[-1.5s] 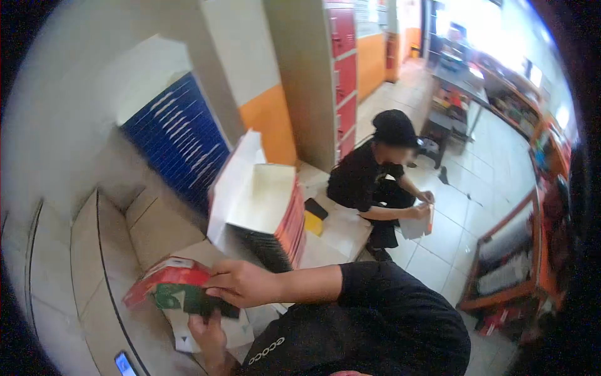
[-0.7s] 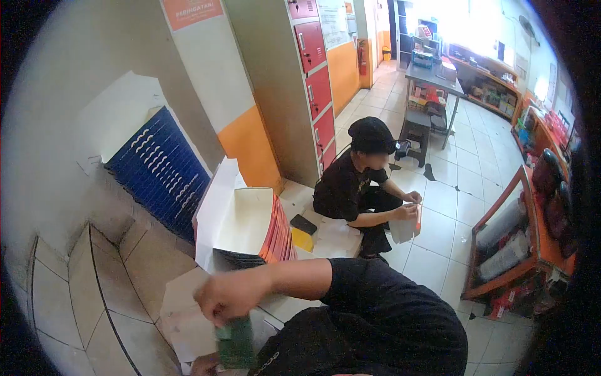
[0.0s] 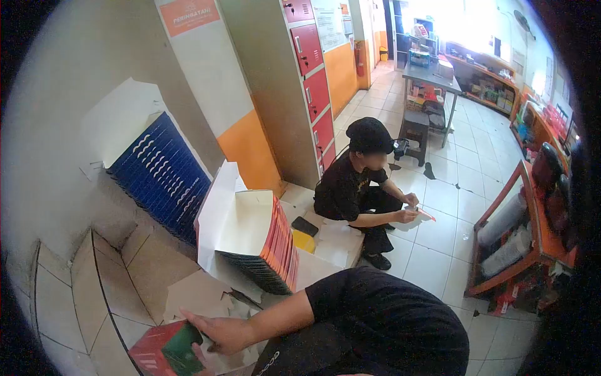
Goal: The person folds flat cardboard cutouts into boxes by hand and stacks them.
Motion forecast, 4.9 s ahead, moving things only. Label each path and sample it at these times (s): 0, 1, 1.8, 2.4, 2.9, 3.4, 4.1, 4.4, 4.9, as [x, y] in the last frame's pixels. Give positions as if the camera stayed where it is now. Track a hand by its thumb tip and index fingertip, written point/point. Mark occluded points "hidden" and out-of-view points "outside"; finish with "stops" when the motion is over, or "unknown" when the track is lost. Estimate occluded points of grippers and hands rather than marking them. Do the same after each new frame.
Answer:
red and green cardboard box: [169, 350] [180, 319] [190, 325] [216, 200] [232, 215] [228, 220] [235, 221] [239, 221] [246, 222]
left hand: [208, 343]/[197, 336] [214, 338]/[207, 334] [222, 353]/[209, 344] [244, 275]/[243, 264] [248, 261]/[248, 256] [253, 266]/[253, 258] [239, 262]/[236, 258] [238, 261]/[235, 256] [242, 261]/[241, 256]
right hand: [209, 350]/[180, 310] [216, 339]/[205, 330] [221, 354]/[212, 351] [237, 221]/[244, 210] [244, 247]/[250, 242] [252, 252]/[252, 248] [253, 254]/[257, 253] [242, 222]/[244, 214] [253, 203]/[252, 184]

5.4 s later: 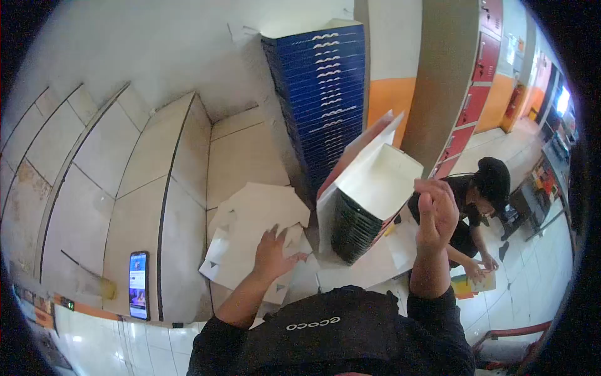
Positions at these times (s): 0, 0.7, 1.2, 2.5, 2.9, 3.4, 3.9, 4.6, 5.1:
red and green cardboard box: [254, 240] [257, 242] [234, 224] [288, 257] [277, 271] [234, 240] [215, 238] [233, 243] [241, 243]
left hand: [300, 253]/[290, 233] [268, 260]/[270, 260] [209, 235]/[213, 230] [286, 308]/[298, 290] [292, 315]/[299, 290] [208, 273]/[205, 248] [251, 276]/[249, 265] [252, 254]/[238, 239] [291, 258]/[285, 240]
right hand: [423, 194]/[420, 185] [330, 265]/[330, 258] [293, 281]/[284, 253] [286, 237]/[282, 224] [306, 305]/[300, 301] [304, 206]/[291, 184] [263, 285]/[273, 224] [298, 270]/[287, 261] [288, 259]/[285, 248]

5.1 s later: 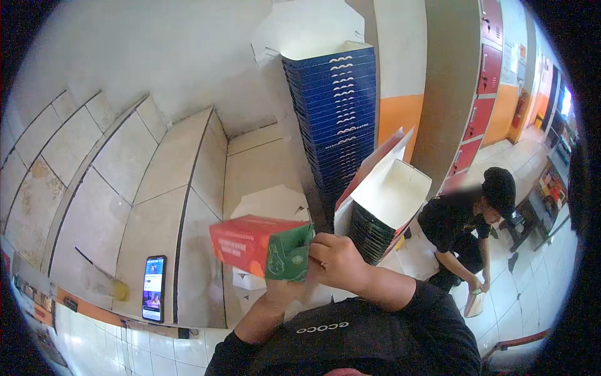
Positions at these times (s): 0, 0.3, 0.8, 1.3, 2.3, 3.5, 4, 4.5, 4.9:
red and green cardboard box: [263, 246] [291, 240] [291, 255] [271, 218] [396, 172] [391, 185] [391, 183] [393, 185] [391, 190]
left hand: [309, 262]/[304, 245] [305, 272]/[306, 266] [301, 289]/[299, 286] [281, 269]/[280, 266] [378, 226]/[385, 222] [378, 235]/[388, 232] [375, 230]/[384, 226] stops
right hand: [306, 262]/[304, 252] [309, 253]/[294, 236] [307, 288]/[296, 282] [297, 261]/[289, 256] [402, 203]/[408, 193] [393, 218]/[397, 218] [399, 222]/[401, 219] [403, 195]/[399, 191] [408, 168]/[413, 158]

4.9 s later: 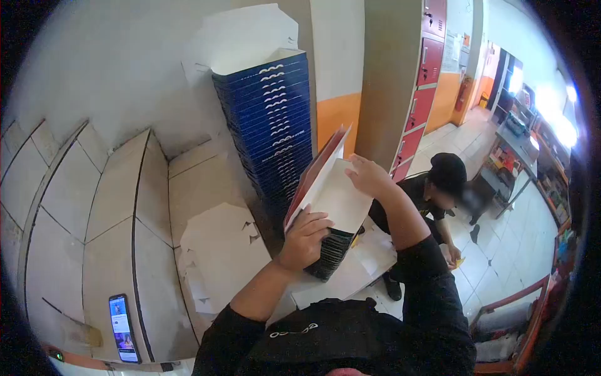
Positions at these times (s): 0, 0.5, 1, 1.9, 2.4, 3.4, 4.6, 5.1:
red and green cardboard box: [222, 256] [222, 260] [222, 258] [201, 270] [246, 284] [182, 284] [255, 297] [207, 228]
left hand: [320, 236]/[328, 232] [258, 291]/[254, 278] [272, 293]/[254, 267] [253, 272]/[247, 261] [268, 331]/[274, 318] [211, 298]/[191, 285] [267, 322]/[267, 313] [225, 286]/[225, 283]
right hand: [349, 170]/[354, 159] [325, 279]/[318, 267] [261, 286]/[260, 262] [266, 281]/[256, 270] [245, 280]/[238, 273] [223, 298]/[217, 254] [250, 301]/[245, 294] [255, 289]/[253, 283]

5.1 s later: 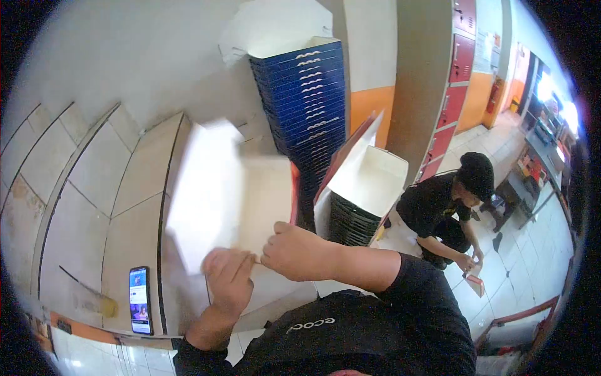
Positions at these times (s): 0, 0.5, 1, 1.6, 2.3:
red and green cardboard box: [239, 202] [377, 140] [365, 170] [366, 173] [369, 177]
left hand: [252, 260]/[252, 257] [356, 212]/[368, 202] [362, 222]/[371, 214] [359, 215]/[365, 211] [331, 257]/[333, 237]
right hand: [281, 267]/[279, 260] [396, 170]/[396, 162] [374, 203]/[378, 200] [377, 154]/[378, 141] [410, 145]/[409, 135]

